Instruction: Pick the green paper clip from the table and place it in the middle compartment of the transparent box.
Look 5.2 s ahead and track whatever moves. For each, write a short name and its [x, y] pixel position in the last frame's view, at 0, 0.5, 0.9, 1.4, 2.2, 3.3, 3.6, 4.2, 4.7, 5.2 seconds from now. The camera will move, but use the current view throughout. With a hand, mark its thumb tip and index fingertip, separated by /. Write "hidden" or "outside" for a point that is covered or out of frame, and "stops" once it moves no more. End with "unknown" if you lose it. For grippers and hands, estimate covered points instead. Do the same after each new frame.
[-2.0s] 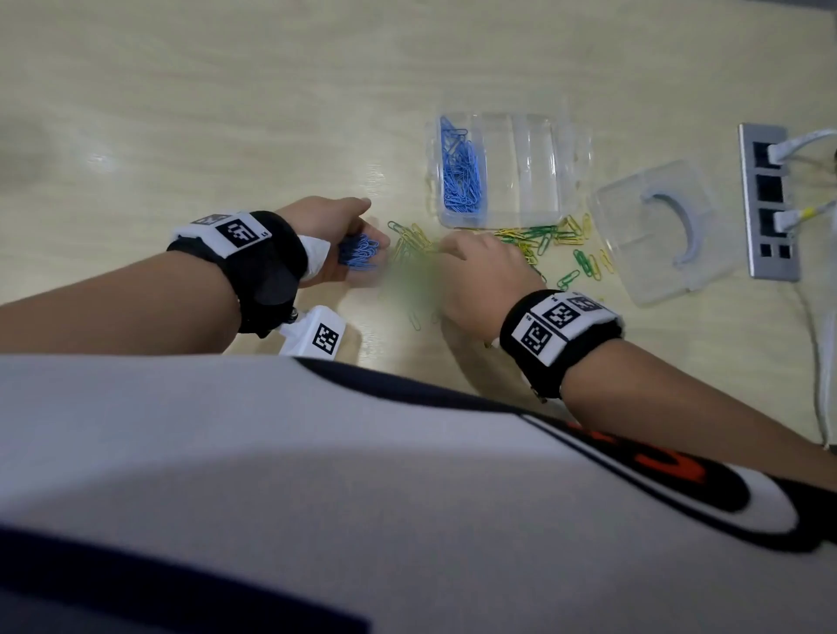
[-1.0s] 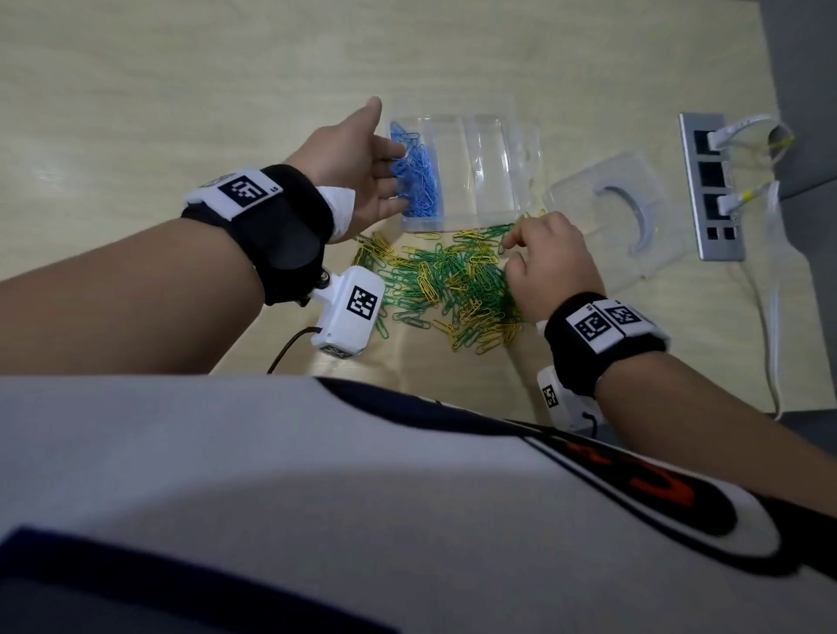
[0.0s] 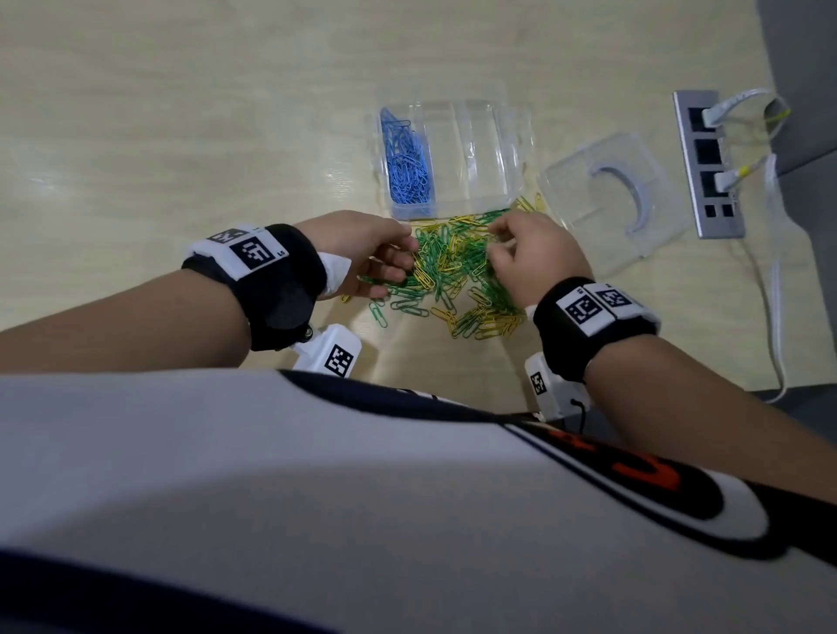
bunch of green paper clips: hidden hidden hidden [407, 251] [409, 245] [372, 249] [382, 251] stops
left hand: [409, 231]/[418, 249] [410, 198]/[419, 196] [419, 221]/[427, 243] [420, 200]/[444, 250] [416, 197]/[434, 244] [379, 204]/[402, 249] [384, 196]/[409, 249] [387, 194]/[413, 242] [393, 203]/[416, 240] [392, 219]/[416, 242]
right hand: [495, 237]/[491, 224] [510, 243]/[506, 239] [481, 241]/[485, 243] [460, 238]/[466, 233] [431, 237]/[432, 243] [443, 231]/[447, 239] [416, 218]/[416, 221] [419, 214]/[407, 217] [408, 237]/[413, 228] [402, 252]/[416, 242]

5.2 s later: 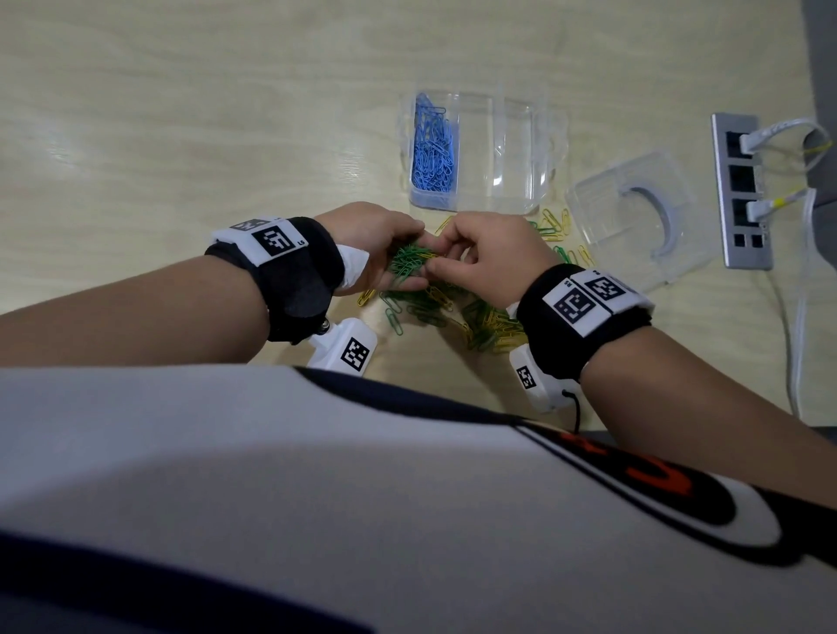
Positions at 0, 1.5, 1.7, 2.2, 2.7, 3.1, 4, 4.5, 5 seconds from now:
bunch of green paper clips: [409, 260] [385, 257] [378, 252] [367, 240] [359, 239] [362, 247] [375, 267] [348, 247] [347, 249]
left hand: [418, 226]/[441, 252] [407, 229]/[412, 247] [396, 225]/[403, 239] [378, 210]/[389, 230] [371, 202]/[382, 228] [373, 209]/[386, 236] [387, 228]/[401, 258] [356, 207]/[372, 233] [354, 211]/[367, 238]
right hand: [426, 261]/[440, 251] [455, 251]/[469, 251] [448, 269]/[462, 245] [423, 276]/[428, 263] [390, 303]/[400, 270] [415, 280]/[413, 273] [435, 292]/[426, 276] [408, 282]/[405, 269] [413, 274]/[412, 272]

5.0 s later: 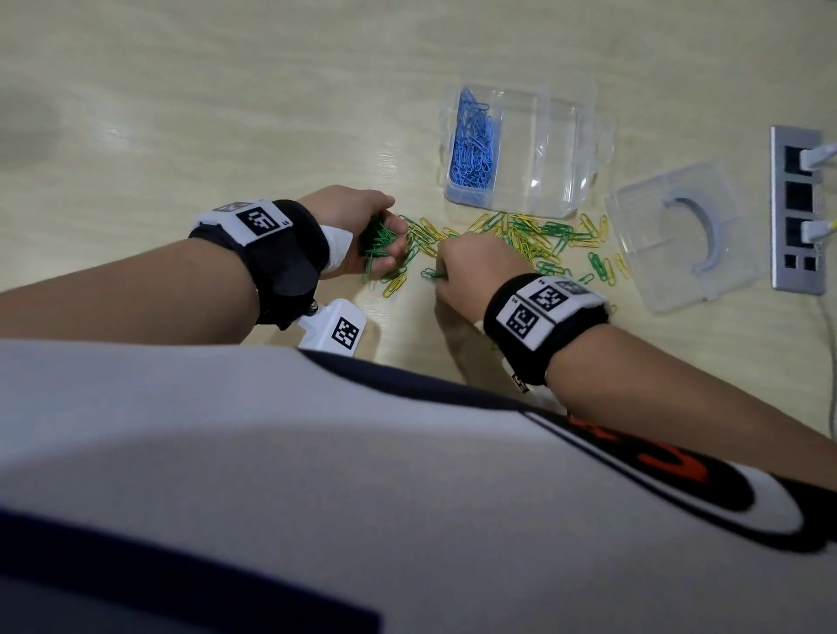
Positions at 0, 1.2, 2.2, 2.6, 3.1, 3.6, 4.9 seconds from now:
bunch of green paper clips: [379, 239] [360, 240] [370, 250] [380, 255] [355, 239] [369, 254] [355, 243]
left hand: [389, 202]/[400, 229] [375, 203]/[379, 229] [388, 216]/[391, 243] [392, 220]/[396, 241] [371, 203]/[377, 229] [390, 228]/[395, 246] [371, 207]/[376, 233]
right hand: [442, 269]/[441, 267] [438, 265]/[433, 251] [438, 274]/[443, 270] [392, 251]/[396, 250] [387, 328]/[387, 321] [381, 252]/[385, 252] [423, 249]/[433, 241]

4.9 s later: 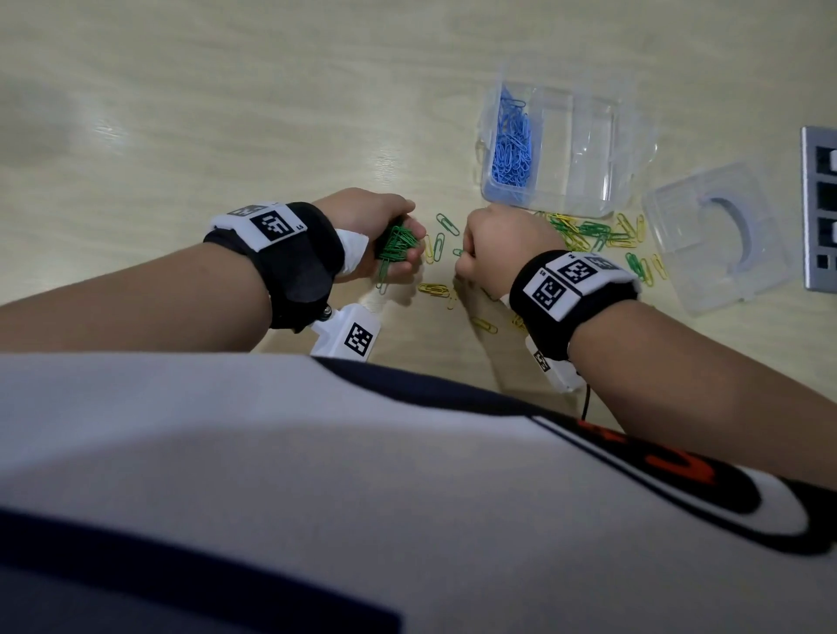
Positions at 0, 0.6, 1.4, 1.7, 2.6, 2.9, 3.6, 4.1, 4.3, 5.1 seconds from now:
bunch of green paper clips: [396, 243] [396, 241] [398, 238] [401, 241] [428, 251] [427, 248] [426, 250] [425, 240] [426, 241] [438, 256]
left hand: [412, 205]/[421, 233] [408, 202]/[423, 235] [409, 197]/[423, 229] [413, 201]/[426, 233] [440, 211]/[454, 244] [439, 206]/[453, 240] [440, 206]/[452, 243] [439, 206]/[452, 235] [444, 209]/[458, 238] [454, 217]/[466, 246]
right hand: [461, 249]/[470, 241] [436, 226]/[446, 208] [471, 237]/[473, 234] [464, 253]/[468, 248] [484, 284]/[492, 282] [488, 276]/[495, 271] [470, 261]/[477, 264] [425, 296]/[410, 269] [437, 305]/[424, 292] [561, 236]/[556, 242]

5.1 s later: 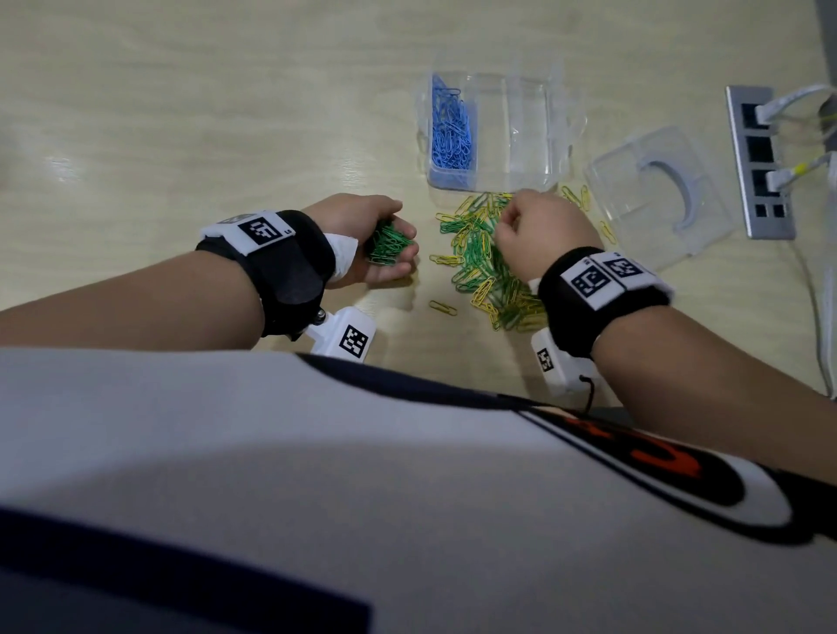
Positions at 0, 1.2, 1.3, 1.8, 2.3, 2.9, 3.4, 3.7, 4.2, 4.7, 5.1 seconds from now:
bunch of green paper clips: [387, 244] [465, 244] [469, 247] [435, 246] [407, 239] [404, 236] [423, 226] [434, 211] [462, 140] [490, 143] [497, 121]
left hand: [399, 205]/[411, 231] [446, 202]/[464, 241] [450, 200]/[468, 242] [423, 202]/[440, 235] [406, 195]/[421, 228] [407, 193]/[420, 229] [426, 186]/[433, 225] [423, 181]/[437, 215] [432, 108]/[460, 149] [431, 91]/[455, 152] [446, 104]/[473, 136]
right hand: [505, 212]/[503, 219] [510, 217]/[507, 221] [490, 215]/[488, 218] [482, 220]/[470, 222] [505, 209]/[503, 209] [461, 243]/[465, 239] [430, 219]/[432, 220] [485, 166]/[481, 160] [470, 230]/[463, 185] [475, 235]/[475, 187] [478, 231]/[479, 182]

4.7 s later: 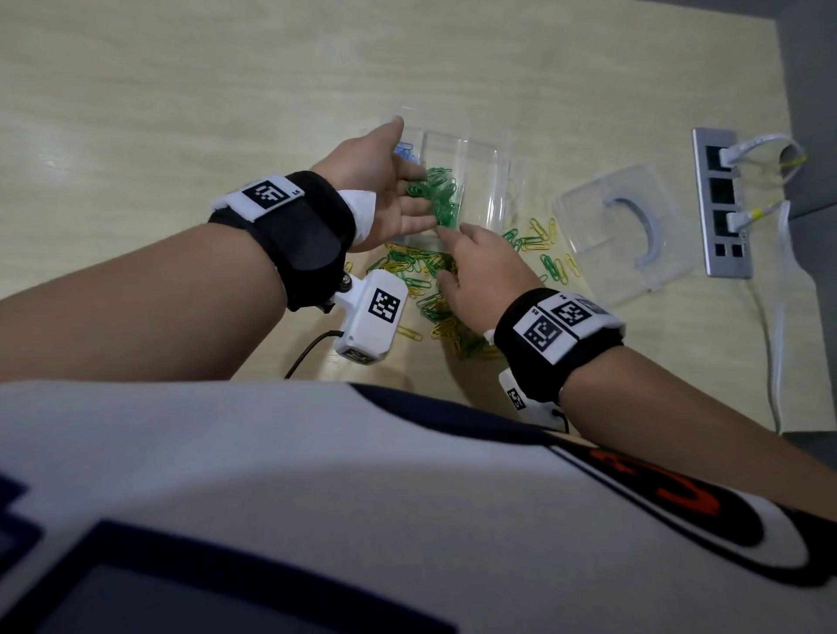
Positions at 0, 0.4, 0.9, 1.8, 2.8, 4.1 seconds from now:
bunch of green paper clips: [437, 195] [433, 175] stops
small bunch of green paper clips: hidden hidden hidden hidden [392, 280] [371, 272]
left hand: [400, 127]/[425, 183] [412, 142]/[439, 172] [401, 187]/[417, 212] [407, 243]/[418, 268] [404, 231]/[420, 276] [383, 224]/[404, 270]
right hand: [440, 265]/[443, 217] [444, 262]/[448, 213] [462, 258]/[454, 255] [454, 262]/[455, 240] [451, 250]/[452, 248] [464, 242]/[460, 235]

